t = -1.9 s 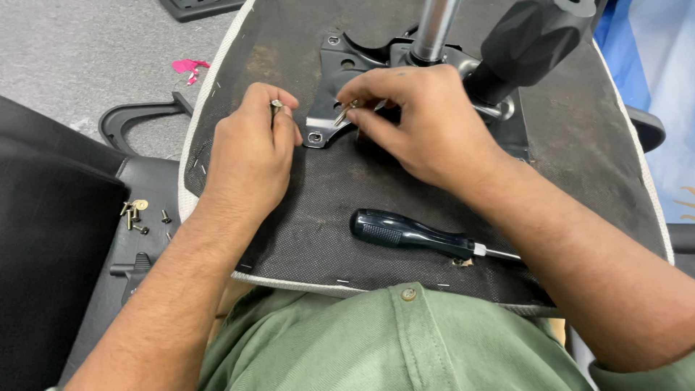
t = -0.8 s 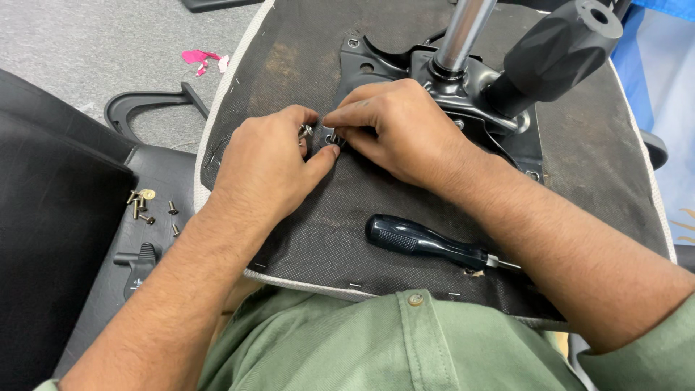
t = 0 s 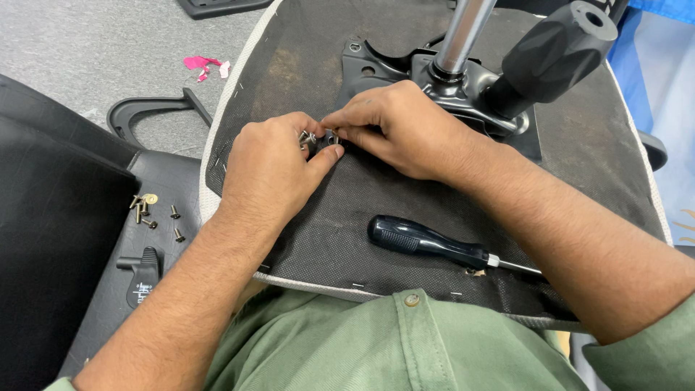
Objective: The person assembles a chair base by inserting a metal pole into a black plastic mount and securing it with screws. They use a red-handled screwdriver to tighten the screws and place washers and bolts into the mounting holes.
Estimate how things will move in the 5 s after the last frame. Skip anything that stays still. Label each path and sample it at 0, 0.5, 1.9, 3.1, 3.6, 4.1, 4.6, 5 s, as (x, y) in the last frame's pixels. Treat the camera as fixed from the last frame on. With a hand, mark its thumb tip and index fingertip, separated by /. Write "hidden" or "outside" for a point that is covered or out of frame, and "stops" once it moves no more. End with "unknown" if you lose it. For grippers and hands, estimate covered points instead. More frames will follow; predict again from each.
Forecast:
brass-coloured bolt: hidden hidden (316, 128) (582, 140) (578, 181) (579, 181) (592, 158) (546, 160)
left hand: (343, 150)/(320, 135) (343, 158)/(319, 129) (325, 132)/(315, 103) (328, 136)/(330, 142) (351, 151)/(341, 154) (363, 166)/(349, 162) (360, 161)/(344, 157) (329, 138)/(322, 125)
right hand: (340, 137)/(327, 125) (340, 144)/(335, 128) (328, 136)/(325, 119) (602, 122)/(587, 124) (544, 190)/(554, 172) (541, 187)/(554, 168) (593, 150)/(580, 134) (557, 159)/(567, 151)

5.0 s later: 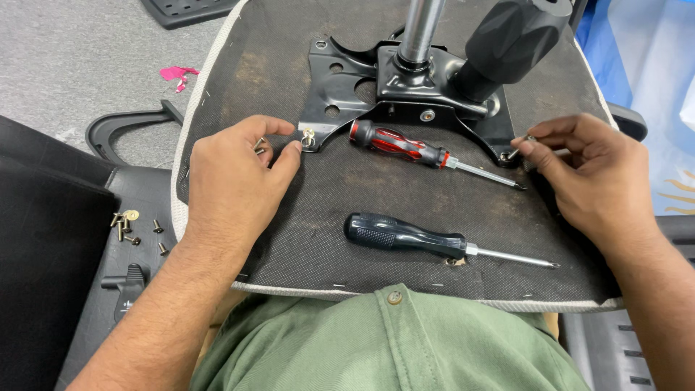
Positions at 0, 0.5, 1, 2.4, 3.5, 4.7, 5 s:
brass-coloured bolt: (518, 149) (510, 157) (508, 159) (507, 160) stops
left hand: (296, 145)/(288, 132) (297, 150)/(290, 137) (298, 151)/(290, 137) (289, 156)/(290, 137) (331, 163)/(350, 149) (480, 160)/(486, 132) (481, 161)/(489, 135)
right hand: (529, 147)/(538, 137) (519, 157)/(519, 146) (529, 149)/(526, 142) (523, 157)/(517, 148) (530, 139)/(525, 138) (493, 177)/(493, 149) (489, 174)/(492, 157)

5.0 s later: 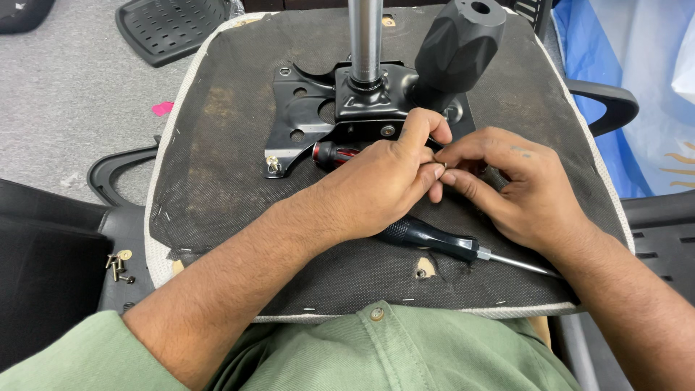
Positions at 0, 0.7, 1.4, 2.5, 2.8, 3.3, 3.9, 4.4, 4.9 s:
brass-coloured bolt: (440, 165) (447, 158) (476, 146) (482, 115) (479, 112) (488, 106) (490, 92) (479, 89) (476, 88)
brass-coloured bolt: hidden hidden (408, 177) (400, 200) (397, 195) (393, 191) (397, 199) stops
left hand: (435, 167)/(440, 140) (435, 164)/(436, 139) (447, 181)/(433, 173) (442, 217)/(426, 208) (442, 212)/(423, 205) (441, 209)/(420, 206) (437, 220)/(418, 212) (431, 224)/(415, 214) (428, 229)/(412, 217)
right hand: (445, 179)/(446, 161) (463, 171)/(465, 152) (484, 142)/(483, 130) (482, 112)/(483, 98) (480, 110)/(480, 95) (487, 105)/(485, 92) (490, 92)/(486, 80) (481, 88)/(479, 78) (479, 88)/(476, 78)

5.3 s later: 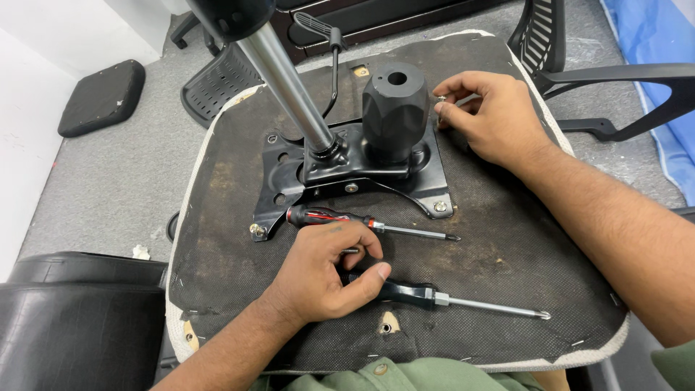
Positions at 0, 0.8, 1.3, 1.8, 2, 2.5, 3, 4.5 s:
brass-coloured bolt: (440, 106) (437, 114) (441, 109) (435, 105) (436, 107) (432, 106) (425, 103) (426, 106)
black-handled screwdriver: (419, 295) (419, 302) (422, 305) (424, 308) stops
left hand: (383, 274)/(372, 260) (379, 272)/(369, 257) (379, 278)/(369, 259) (380, 284)/(370, 265) stops

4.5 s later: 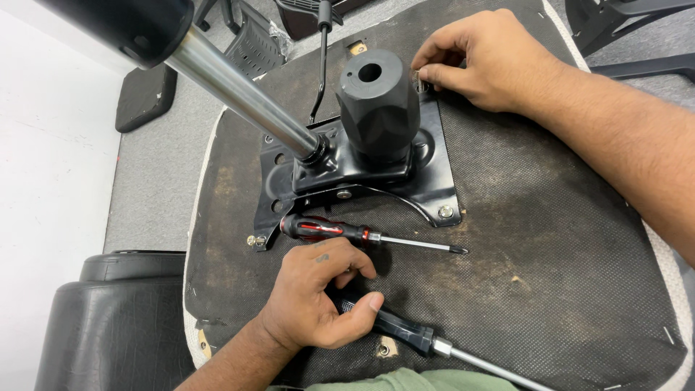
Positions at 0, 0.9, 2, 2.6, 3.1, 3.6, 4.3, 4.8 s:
right hand: (423, 74)/(419, 67) (421, 81)/(419, 67) (417, 79)/(420, 67) (416, 81)/(413, 70) stops

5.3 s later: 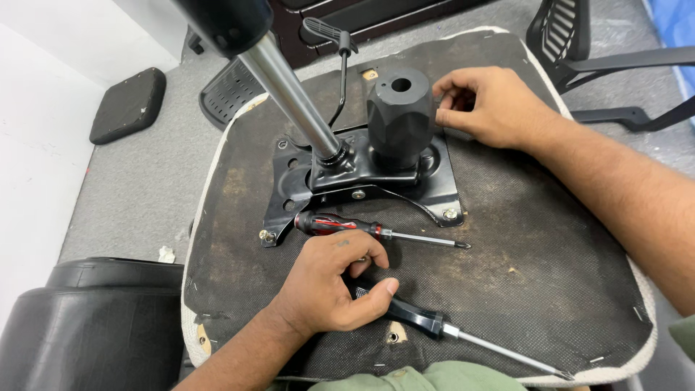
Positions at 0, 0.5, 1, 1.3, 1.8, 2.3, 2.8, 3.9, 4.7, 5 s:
brass-coloured bolt: (362, 260) hidden hidden hidden (274, 227) (272, 218) hidden (282, 211) (277, 213) (257, 197)
black-handled screwdriver: (430, 324) (430, 324) (426, 290) (417, 283) (397, 257) (393, 245) stops
left hand: (391, 290)/(378, 268) (393, 282)/(373, 272) (379, 253)/(357, 270) (363, 238)/(345, 260) (270, 232)/(290, 218) (279, 220)/(278, 199) (287, 210)/(288, 195) (256, 156)/(261, 146) (277, 155)/(284, 148) (275, 154)/(282, 145)
right hand: (437, 117)/(437, 97) (457, 140)/(465, 142) (397, 288)/(412, 258) (395, 317)/(398, 269) (373, 284)/(368, 252) (348, 257)/(350, 228) (309, 234)/(302, 201) (294, 218)/(295, 208) (291, 218)/(289, 207) (272, 200)/(270, 192)

